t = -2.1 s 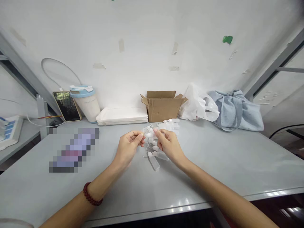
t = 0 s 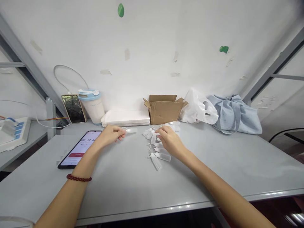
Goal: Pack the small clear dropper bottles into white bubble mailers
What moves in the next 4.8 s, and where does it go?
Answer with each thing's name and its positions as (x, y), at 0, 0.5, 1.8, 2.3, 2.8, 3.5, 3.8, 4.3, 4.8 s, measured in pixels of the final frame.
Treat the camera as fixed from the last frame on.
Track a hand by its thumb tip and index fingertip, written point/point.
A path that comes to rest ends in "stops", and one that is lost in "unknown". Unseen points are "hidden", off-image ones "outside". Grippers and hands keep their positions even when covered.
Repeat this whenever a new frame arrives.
left hand: (128, 131)/(126, 136) (125, 137)/(121, 143) (141, 132)/(143, 136) (139, 130)/(141, 135) (140, 131)/(143, 135) (141, 131)/(142, 136) (141, 131)/(142, 137) (143, 139)/(141, 146) (144, 139)/(143, 147)
right hand: (160, 135)/(155, 135) (157, 138)/(156, 138) (157, 133)/(156, 133) (156, 134)/(154, 134) (156, 134)/(155, 132) (155, 134)/(153, 135) (156, 135)/(153, 135) (154, 137)/(152, 141) (154, 136)/(153, 140)

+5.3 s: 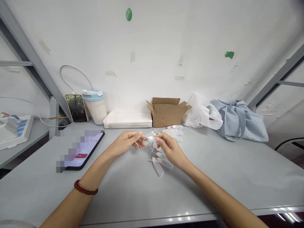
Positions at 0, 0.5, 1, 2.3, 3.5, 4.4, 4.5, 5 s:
small clear dropper bottle: (155, 139) (155, 142) (154, 141) (131, 139) (115, 144) stops
small clear dropper bottle: hidden hidden hidden hidden (158, 149) (161, 137) (160, 139) (159, 141)
left hand: (144, 133)/(147, 143) (149, 140)/(146, 147) (141, 131)/(143, 135) (135, 140)/(137, 135) (146, 141)/(148, 141) (147, 139)/(147, 135) (147, 140)/(147, 139) (149, 141)/(149, 141)
right hand: (157, 138)/(154, 142) (157, 141)/(154, 144) (157, 138)/(154, 141) (157, 157)/(164, 166) (155, 147)/(155, 149) (162, 133)/(161, 138) (162, 134)/(161, 139) (159, 137)/(159, 142)

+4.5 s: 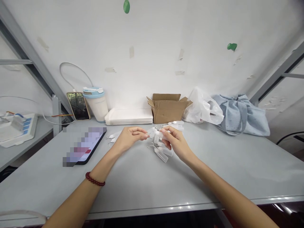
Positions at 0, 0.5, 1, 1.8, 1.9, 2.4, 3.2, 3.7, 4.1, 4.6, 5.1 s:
small clear dropper bottle: (161, 134) (159, 136) (158, 137) (158, 141) (158, 141) (159, 139) (158, 140) (155, 132) (134, 135) (130, 133) (132, 135)
left hand: (148, 135)/(148, 134) (150, 136)/(150, 136) (149, 138)/(150, 139) (151, 142)/(154, 145) (151, 141)/(154, 144) (151, 137)/(152, 143) (154, 136)/(152, 146) (148, 133)/(146, 137) (128, 132)/(126, 137) (129, 132)/(127, 136) (129, 136)/(133, 132)
right hand: (162, 129)/(162, 134) (160, 131)/(159, 137) (158, 133)/(159, 140) (157, 137)/(159, 142) (156, 137)/(160, 142) (158, 133)/(164, 139) (158, 132)/(165, 139) (164, 127)/(163, 129) (155, 141)/(154, 136) (156, 142)/(155, 141) (167, 127)/(165, 125)

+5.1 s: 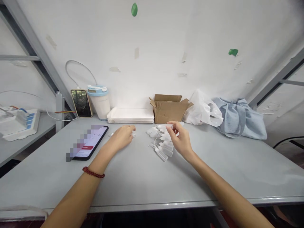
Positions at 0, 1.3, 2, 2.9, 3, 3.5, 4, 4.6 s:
small clear dropper bottle: (170, 128) (157, 131) (158, 131) (152, 140) (152, 139) (151, 137) (149, 139) (128, 139)
left hand: (130, 134)/(135, 131) (147, 133)/(148, 137) (147, 132)/(148, 138) (146, 138)/(144, 145) (146, 138)/(144, 146) (141, 137)/(141, 142) (140, 139)/(137, 144) (120, 135)/(115, 137)
right hand: (168, 126)/(167, 125) (163, 130)/(161, 129) (164, 129)/(161, 129) (158, 138)/(154, 139) (158, 138)/(154, 139) (155, 137)/(151, 136) (154, 139)/(152, 141) (157, 131)/(151, 131)

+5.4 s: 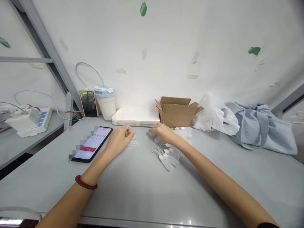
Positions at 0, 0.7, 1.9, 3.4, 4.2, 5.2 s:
small clear dropper bottle: (153, 133) (164, 136) (161, 139) (158, 141) (156, 144) (157, 143)
left hand: (135, 132)/(129, 136) (149, 140)/(150, 142) (150, 141)/(150, 145) (150, 142)/(148, 145) (151, 146)/(148, 150) (151, 141)/(146, 148)
right hand: (156, 134)/(149, 133) (169, 137)/(168, 135) (167, 140)/(166, 137) (166, 143)/(162, 139) (164, 146)/(159, 143) (164, 144)/(160, 142)

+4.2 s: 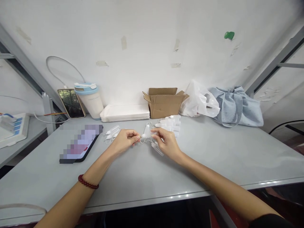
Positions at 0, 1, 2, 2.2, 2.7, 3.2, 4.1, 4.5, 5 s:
small clear dropper bottle: (147, 134) (148, 133) (128, 122) (120, 125) (119, 129) hidden hidden hidden hidden
small clear dropper bottle: hidden hidden (146, 130) (146, 130) (146, 129) (153, 127) (155, 127) (154, 129) (152, 130)
left hand: (143, 136)/(141, 141) (142, 132)/(138, 139) (121, 120)/(120, 128) (113, 121)/(113, 129) (110, 126)/(111, 131) (137, 127)/(141, 129) (140, 135)/(140, 139) (143, 138)/(142, 140) (142, 135)/(143, 138)
right hand: (154, 135)/(150, 133) (154, 133)/(151, 132) (150, 136)/(146, 131) (145, 132)/(143, 128) (143, 132)/(144, 129) (155, 127)/(153, 125) (158, 124)/(156, 125) (156, 125)/(155, 127) (155, 127)/(154, 128)

